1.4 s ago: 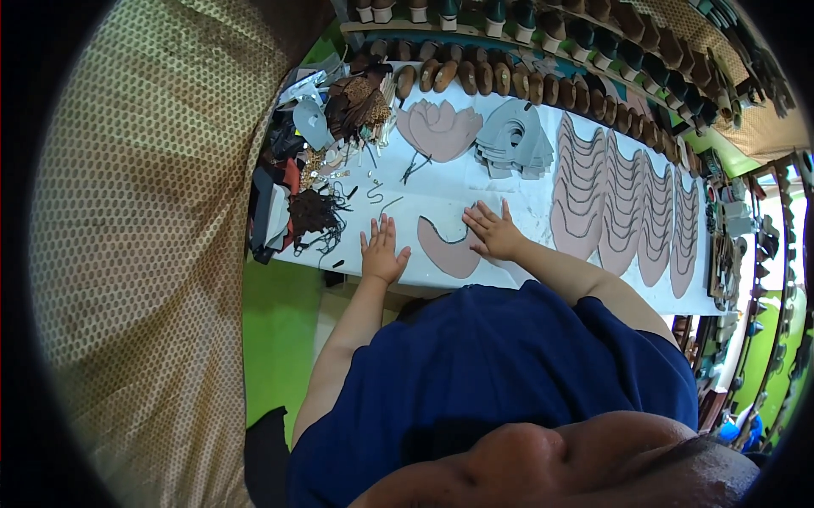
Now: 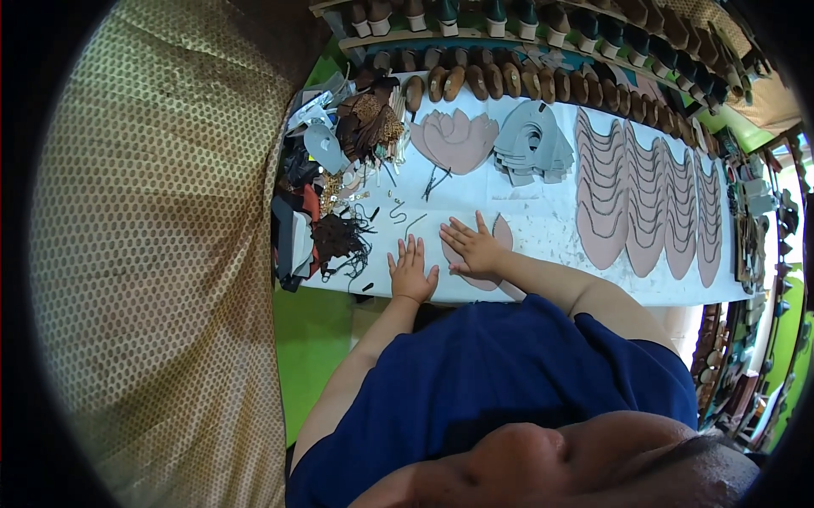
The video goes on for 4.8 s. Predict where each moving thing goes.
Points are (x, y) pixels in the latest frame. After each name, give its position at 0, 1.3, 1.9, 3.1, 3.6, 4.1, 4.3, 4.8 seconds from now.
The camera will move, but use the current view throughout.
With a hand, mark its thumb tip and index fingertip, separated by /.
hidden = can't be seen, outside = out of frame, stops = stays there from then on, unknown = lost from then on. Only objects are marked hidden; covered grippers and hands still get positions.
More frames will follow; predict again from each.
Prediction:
pink U-shaped shoe upper with dark trim: (483, 276) (628, 214) (685, 238) (632, 249) hidden hidden hidden hidden
plain pink U-shaped shoe upper: (455, 160) (455, 160) (455, 160) (455, 160) (455, 160) (454, 158) (451, 160) (441, 77)
left hand: (435, 268)/(419, 239) (427, 261)/(416, 229) (463, 253)/(444, 223) (442, 250)/(418, 224) (446, 250)/(423, 226) unknown
right hand: (450, 268)/(444, 231) (654, 221)/(648, 203) (694, 247)/(689, 241) (632, 226)/(635, 228) (460, 179)/(451, 166) (459, 173)/(460, 169) (459, 165)/(459, 161) (455, 86)/(444, 78)

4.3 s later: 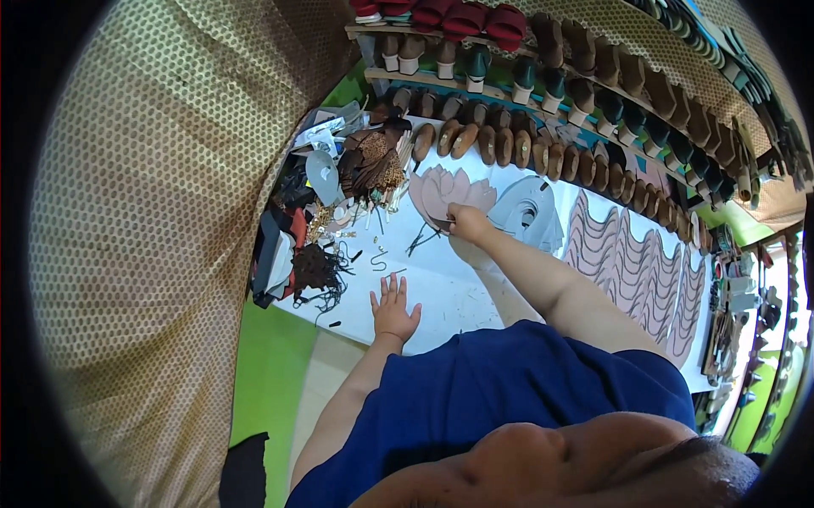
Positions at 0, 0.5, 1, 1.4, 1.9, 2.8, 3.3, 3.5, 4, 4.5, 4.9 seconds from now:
plain pink U-shaped shoe upper: (444, 221) (454, 139) (457, 311) stops
long thin dark trim strip: (421, 240) (421, 240) (421, 240) (421, 240) (421, 240) (408, 254) (425, 262) (415, 265) (413, 265) (452, 244) (524, 275)
right hand: (451, 224)/(452, 220) (466, 149)/(457, 138) (478, 317)/(466, 316) (468, 315)/(468, 311) (438, 273)/(438, 271) (413, 248)/(414, 244) (431, 251)/(436, 250) (421, 256)/(426, 254) (419, 257)/(424, 254) (494, 231)/(491, 229) (523, 269)/(526, 267)

